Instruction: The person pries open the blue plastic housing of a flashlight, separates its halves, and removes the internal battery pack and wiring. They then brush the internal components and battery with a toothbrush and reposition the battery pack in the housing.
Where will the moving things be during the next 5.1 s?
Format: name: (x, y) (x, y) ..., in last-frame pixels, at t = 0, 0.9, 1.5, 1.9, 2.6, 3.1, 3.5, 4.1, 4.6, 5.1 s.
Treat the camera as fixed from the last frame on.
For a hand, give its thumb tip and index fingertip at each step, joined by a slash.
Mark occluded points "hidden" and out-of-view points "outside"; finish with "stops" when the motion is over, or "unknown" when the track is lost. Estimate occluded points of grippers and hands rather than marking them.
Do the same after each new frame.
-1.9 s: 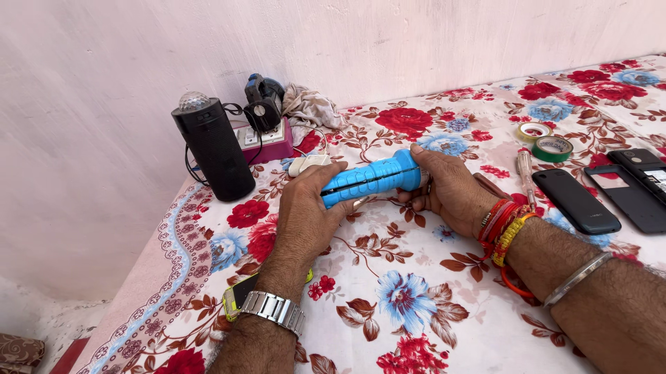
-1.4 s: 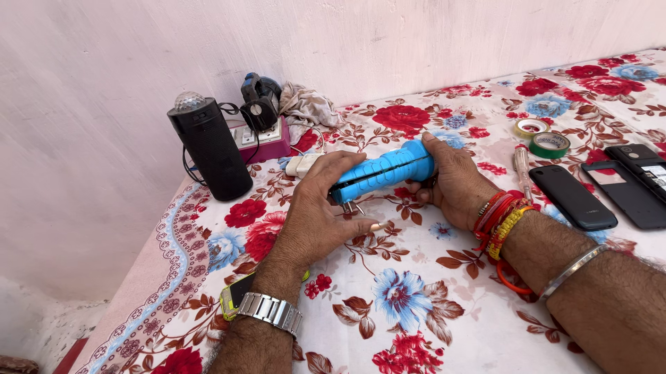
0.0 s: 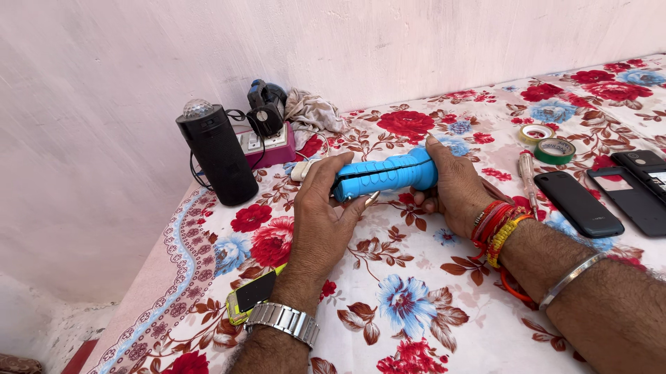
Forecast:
blue flashlight body with battery: (385, 178) (354, 197) (355, 198) (362, 202) (367, 201) (369, 201) (367, 199) (368, 196) (368, 199) (364, 184)
white flashlight lens cap: hidden (381, 186) (373, 185) (375, 191) (380, 188) (380, 188) (380, 192) (381, 189) (380, 186) (378, 173)
left hand: (368, 200)/(354, 153) (359, 211)/(348, 174) (360, 213)/(347, 184) (354, 205)/(346, 193) (357, 203)/(352, 190) (357, 204)/(350, 194) (358, 209)/(350, 194) (356, 199)/(350, 189) (356, 206)/(351, 189) (353, 188)/(346, 175)
right hand: (428, 139)/(420, 170) (380, 178)/(378, 175) (372, 205)/(368, 173) (375, 201)/(369, 184) (373, 200)/(363, 179) (375, 190)/(372, 180) (378, 219)/(364, 177) (374, 219)/(362, 170) (374, 195)/(366, 173) (374, 199)/(377, 155)

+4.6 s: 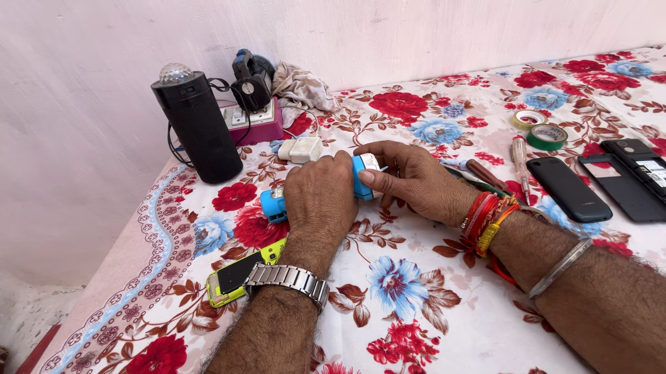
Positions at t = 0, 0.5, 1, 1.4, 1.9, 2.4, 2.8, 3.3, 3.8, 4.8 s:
blue flashlight body with battery: (357, 182) (353, 166) (331, 140) (337, 140) (342, 154) (355, 164) (369, 173) (354, 176) (354, 177) (351, 183)
white flashlight lens cap: (370, 168) (369, 155) (350, 130) (359, 128) (362, 144) (372, 157) (387, 168) (372, 175) (370, 169) (367, 172)
yellow-green mobile phone: (240, 274) (240, 274) (224, 281) (316, 263) (450, 171) (600, 125) (581, 150) (591, 146) stops
left hand: (345, 189)/(339, 172) (342, 170)/(335, 156) (326, 160)/(314, 130) (338, 163)/(323, 133) (347, 176)/(329, 148) (354, 186)/(338, 160) (363, 193)/(353, 167) (347, 191)/(340, 169) (349, 187)/(341, 170) (344, 190)/(338, 175)
right hand: (364, 177)/(356, 155) (363, 182)/(368, 137) (298, 308)/(277, 269) (302, 283)/(288, 244) (457, 192)/(458, 172) (603, 124)/(623, 116) (578, 142)/(615, 136) (366, 149)/(358, 166) (361, 193)/(345, 148) (361, 189)/(353, 159)

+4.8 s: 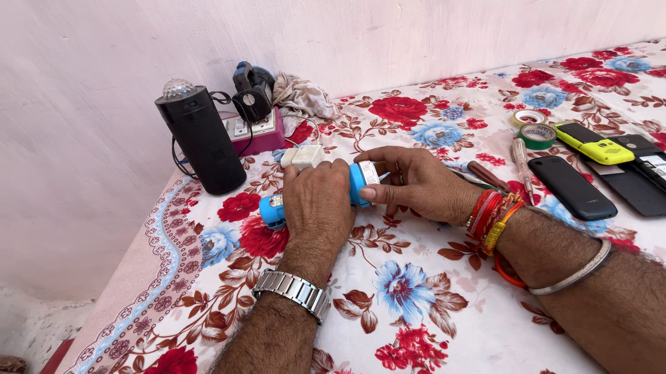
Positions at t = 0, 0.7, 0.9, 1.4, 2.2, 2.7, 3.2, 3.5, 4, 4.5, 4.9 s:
blue flashlight body with battery: (354, 188) (356, 186) (353, 187) (352, 187) (351, 185) (354, 184) (354, 185) (353, 186) (352, 186) (342, 191) (336, 188)
white flashlight lens cap: (369, 177) (371, 177) (369, 179) (368, 179) (367, 176) (370, 177) (371, 177) (370, 180) (375, 179) (378, 188) (379, 188)
left hand: (347, 196)/(340, 181) (344, 190)/(341, 179) (344, 196)/(338, 180) (343, 200)/(337, 183) (346, 201)/(337, 183) (348, 199)/(339, 181) (347, 200)/(339, 182) (343, 199)/(339, 183) (346, 200)/(338, 182) (341, 205)/(330, 184) (338, 208)/(325, 182)
right hand: (364, 195)/(355, 164) (366, 194)/(355, 162) (365, 207)/(352, 158) (367, 206)/(353, 158) (360, 197)/(353, 149) (360, 200)/(352, 153) (366, 203)/(353, 161) (367, 214)/(352, 163) (375, 208)/(358, 161) (383, 219)/(357, 173) (390, 212)/(380, 173)

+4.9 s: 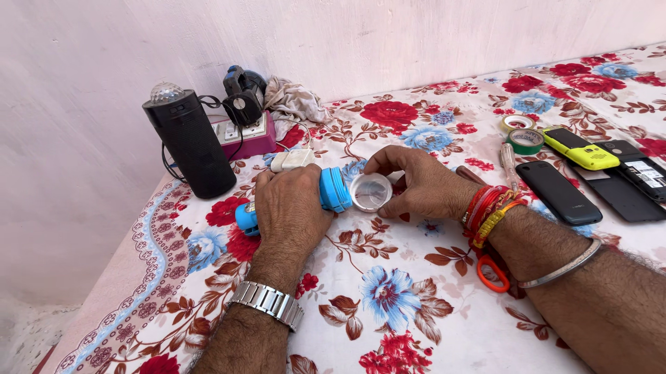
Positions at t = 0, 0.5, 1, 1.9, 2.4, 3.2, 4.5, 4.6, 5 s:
blue flashlight body with battery: (328, 192) (327, 186) (333, 189) (331, 205) (343, 207) (342, 204) (356, 203) stops
blue flashlight housing cover: hidden hidden hidden (318, 194) (323, 197) (326, 203) stops
silver flashlight reflector: hidden (344, 183) (349, 188) hidden hidden hidden (358, 156) stops
left hand: (330, 211)/(317, 186) (341, 201)/(326, 169) (350, 204)/(334, 174) (346, 213)/(330, 187) (346, 182)/(340, 183) (342, 173)/(337, 187) (331, 164)/(343, 182) (328, 166)/(340, 184) (327, 169)/(336, 182)
right hand: (381, 216)/(372, 177) (367, 209)/(343, 152) (359, 207)/(356, 166) (350, 181)/(354, 147) (358, 162)/(357, 142) (351, 174)/(364, 153) (363, 168)/(362, 157) stops

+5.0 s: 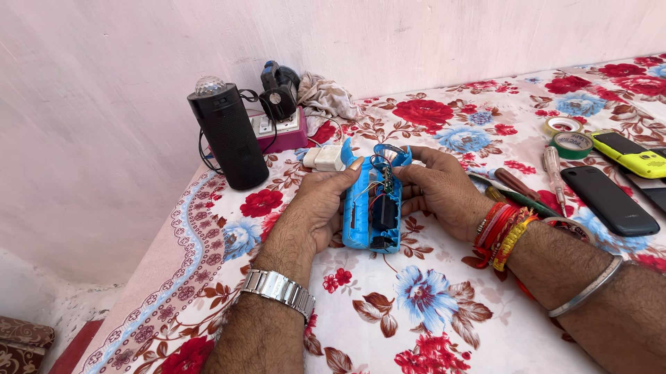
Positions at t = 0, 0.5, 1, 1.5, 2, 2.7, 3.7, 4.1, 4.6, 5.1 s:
blue flashlight body with battery: (386, 204) (389, 206) (381, 216) (373, 226) (373, 228) (375, 234) (373, 242) (378, 240) (377, 240) (370, 243)
blue flashlight housing cover: (356, 203) (358, 199) (342, 190) (333, 196) (335, 194) (340, 208) (346, 225) stops
silver flashlight reflector: (388, 156) (385, 158) (376, 167) (367, 176) (363, 180) (376, 181) (391, 187) (395, 185) (395, 185) (386, 187)
left hand: (356, 167)/(364, 180) (352, 162)/(362, 177) (348, 150)/(352, 162) (343, 155)/(338, 174) (349, 159)/(337, 163) (346, 176)/(324, 169) (334, 176)/(332, 172) (333, 184)/(330, 179) (336, 188)/(332, 188) (360, 172)/(352, 170)
right hand: (397, 167)/(388, 159) (398, 169)/(389, 154) (390, 181)/(385, 167) (375, 191)/(381, 169) (378, 196)/(378, 171) (389, 191)/(396, 191) (402, 202)/(407, 206) (401, 198)/(412, 206) (401, 199)/(410, 204) (402, 201)/(402, 199)

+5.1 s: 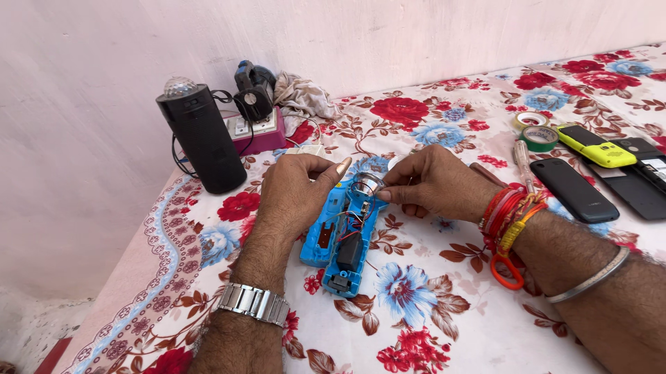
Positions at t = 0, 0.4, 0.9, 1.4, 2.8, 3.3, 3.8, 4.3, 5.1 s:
blue flashlight body with battery: (353, 241) (349, 243) (349, 243) (353, 242) (362, 224) (361, 224) (368, 222) (372, 233) (372, 232)
silver flashlight reflector: (366, 185) (365, 171) (348, 171) (339, 159) (322, 162) (327, 160) hidden hidden hidden
left hand: (340, 171)/(332, 170) (353, 167)/(343, 171) (354, 174)/(339, 163) (354, 165)/(339, 150) (340, 163)/(323, 167) (343, 164)/(325, 166) (348, 171)/(324, 164) (354, 170)/(330, 162) (354, 174)/(335, 165)
right hand: (382, 198)/(382, 197) (377, 184)/(377, 183) (382, 192)/(371, 171) (389, 224)/(385, 209) (361, 198)/(374, 178) (351, 274)/(361, 184) (388, 269)/(356, 199) (390, 274)/(346, 256) (382, 274)/(353, 259)

